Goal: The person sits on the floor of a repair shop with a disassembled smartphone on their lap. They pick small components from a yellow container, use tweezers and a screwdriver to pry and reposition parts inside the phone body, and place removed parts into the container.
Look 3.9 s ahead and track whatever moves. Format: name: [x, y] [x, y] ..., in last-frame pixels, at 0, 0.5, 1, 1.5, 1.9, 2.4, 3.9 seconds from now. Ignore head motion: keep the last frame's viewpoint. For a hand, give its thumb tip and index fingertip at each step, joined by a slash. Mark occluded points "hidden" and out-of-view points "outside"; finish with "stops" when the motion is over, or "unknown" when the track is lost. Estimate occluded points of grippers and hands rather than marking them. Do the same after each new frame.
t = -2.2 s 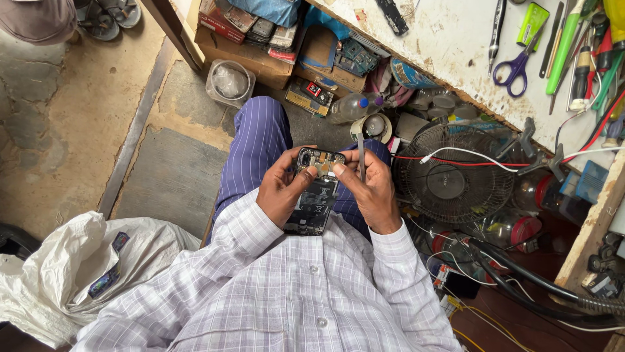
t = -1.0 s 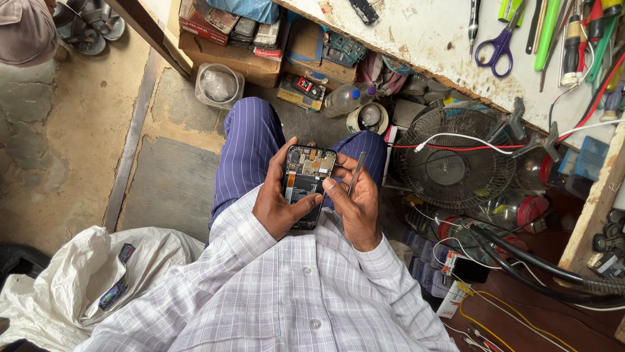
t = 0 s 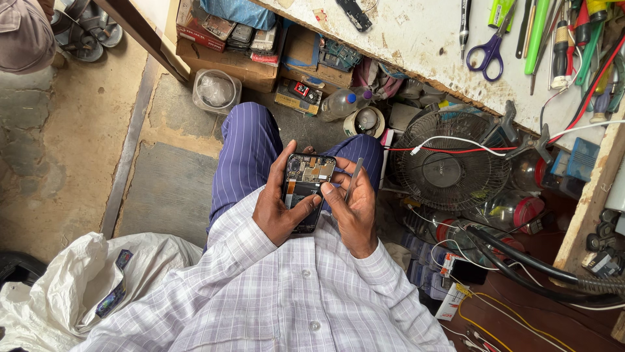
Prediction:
opened smartphone: [307, 193] [309, 193] [308, 193] [305, 192] [308, 192] [309, 187] [296, 151]
metal tweezers: [353, 180] [355, 179] [350, 177] [347, 177] [347, 174] hidden [352, 131]
left hand: [319, 202]/[293, 142] [321, 202]/[295, 142] [319, 202]/[294, 143] [309, 190]/[290, 144] [309, 188]/[293, 144] [308, 184]/[294, 143] [279, 142]/[283, 110]
right hand: [328, 185]/[335, 161] [329, 184]/[337, 162] [326, 181]/[339, 163] [325, 187]/[339, 155] [323, 181]/[338, 154] [320, 177]/[338, 152] [317, 139]/[317, 124]

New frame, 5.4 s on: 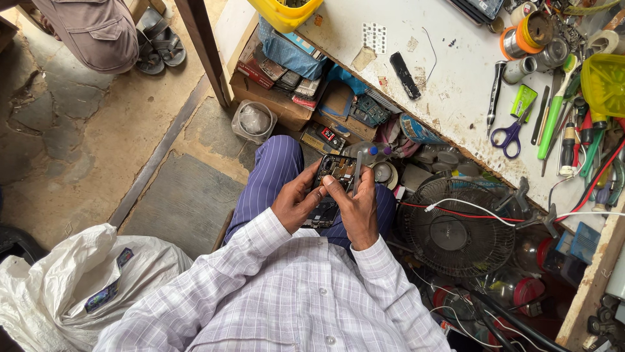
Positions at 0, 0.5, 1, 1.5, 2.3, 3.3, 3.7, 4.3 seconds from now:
opened smartphone: [329, 190] [328, 189] [331, 192] [327, 195] [316, 169] [312, 141] stops
metal tweezers: [357, 173] [355, 173] [357, 176] [381, 174] [366, 207] [505, 104] [495, 30] outside
left hand: [325, 190]/[325, 159] [322, 189]/[323, 160] [322, 191]/[326, 163] [328, 176]/[332, 169] [306, 154]/[310, 144] [316, 182]/[305, 121] [321, 179]/[309, 124] [322, 171]/[306, 119]
right hand: [329, 178]/[343, 165] [325, 178]/[339, 163] [331, 181]/[342, 164] [358, 173]/[355, 168] [343, 208]/[338, 194] [467, 132]/[475, 107] [476, 30]/[490, 22] outside

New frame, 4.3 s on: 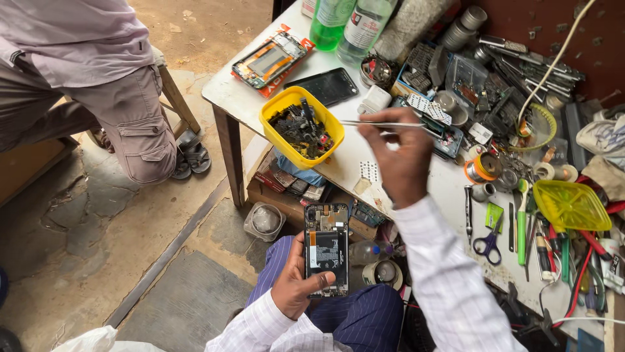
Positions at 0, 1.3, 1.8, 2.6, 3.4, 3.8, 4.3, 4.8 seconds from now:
opened smartphone: [326, 249] [310, 253] [326, 290] [324, 296] [323, 291] stops
metal tweezers: [383, 124] [458, 121] [389, 266] [378, 265] [396, 276] [405, 279] [395, 278] [377, 285]
left hand: [331, 277]/[317, 230] [314, 276]/[303, 234] [326, 300]/[324, 273] [335, 312]/[323, 277] [332, 304]/[322, 269] [329, 301]/[319, 265] [337, 305]/[332, 266] [336, 296]/[339, 291]
right hand: [364, 127]/[375, 121] [432, 119]/[450, 119] [380, 268]/[384, 261] [366, 266]/[371, 262] [383, 275]/[388, 270] [389, 278]/[396, 274] [381, 279]/[385, 272] [364, 285]/[367, 279]

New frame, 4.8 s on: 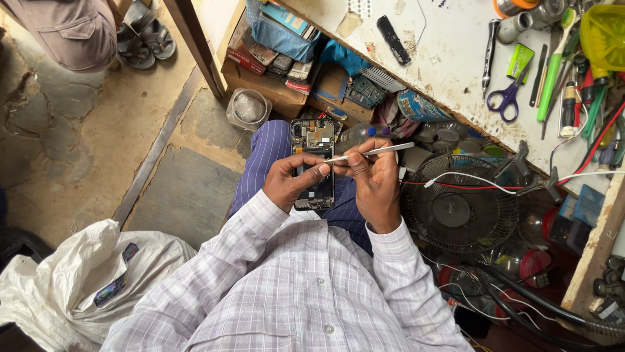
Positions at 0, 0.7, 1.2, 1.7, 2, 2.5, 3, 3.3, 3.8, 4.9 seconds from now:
opened smartphone: [312, 164] [315, 167] [316, 166] [321, 172] [318, 171] [320, 173] [324, 177] [327, 179] [319, 171] [316, 167]
metal tweezers: [369, 154] hidden hidden [407, 150] [399, 165] [385, 188] [372, 212] [364, 218] [409, 184] [375, 188]
left hand: [325, 169]/[329, 165] [325, 177]/[327, 176] [325, 182]/[326, 181] [324, 189]/[327, 187] [323, 185]/[326, 185] [329, 187]/[331, 186] [335, 195]/[333, 191] [337, 198]/[337, 191] [331, 185]/[330, 184] [323, 177]/[288, 122]
right hand: [354, 154]/[359, 149] [333, 172]/[335, 163] [343, 167]/[346, 162] [389, 152]/[392, 150] [369, 178]/[379, 157] [349, 178]/[348, 176] [359, 183]/[359, 180] [356, 181]/[352, 181] [371, 175]/[391, 168] [344, 196]/[342, 200]

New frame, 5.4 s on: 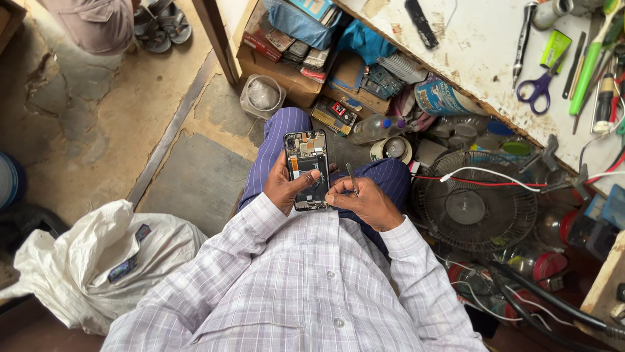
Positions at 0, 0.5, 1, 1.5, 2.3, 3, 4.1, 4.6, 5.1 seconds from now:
opened smartphone: [308, 170] [306, 171] [307, 158] [307, 157] [304, 167] [286, 197] [285, 197] [291, 183] [282, 184]
metal tweezers: [351, 179] [351, 177] [357, 165] [359, 164] [349, 168] [323, 182] [323, 178] [332, 166] [300, 176]
left hand: [318, 174]/[309, 146] [319, 167]/[311, 151] [321, 156]/[311, 137] [320, 157]/[310, 137] [308, 163]/[305, 148] [276, 182]/[280, 161] [281, 182]/[282, 181] [273, 166]/[275, 164] [270, 171]/[273, 168]
right hand: [329, 200]/[330, 202] [329, 198]/[329, 200] [332, 186]/[334, 188] [334, 184]/[336, 185] [329, 190]/[331, 191] [315, 211]/[317, 210] [314, 205]/[318, 200] [316, 166]/[316, 158] [291, 178]/[298, 172]

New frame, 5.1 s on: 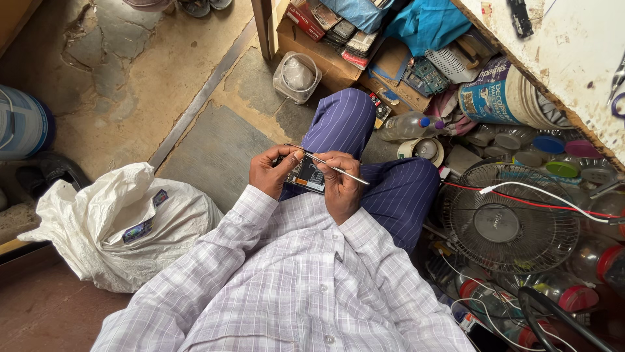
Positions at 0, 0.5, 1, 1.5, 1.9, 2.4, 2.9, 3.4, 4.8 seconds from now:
opened smartphone: [309, 171] [308, 171] [306, 174] [311, 176] [311, 177] [311, 176] [311, 178] [313, 178] [319, 181]
metal tweezers: [330, 165] [334, 168] [332, 165] [327, 160] [326, 159] [324, 160] [329, 162] [333, 157] [336, 137]
left hand: [298, 155]/[301, 152] [299, 156]/[300, 151] [297, 158]/[298, 139] [297, 160]/[287, 131] stops
right hand: [320, 166]/[328, 161] [320, 165]/[327, 162] [317, 163]/[324, 161] [316, 157]/[321, 156] [314, 158]/[320, 156] [312, 161]/[318, 156] [313, 163]/[320, 158] [315, 158]/[323, 155] [322, 145]/[327, 138]

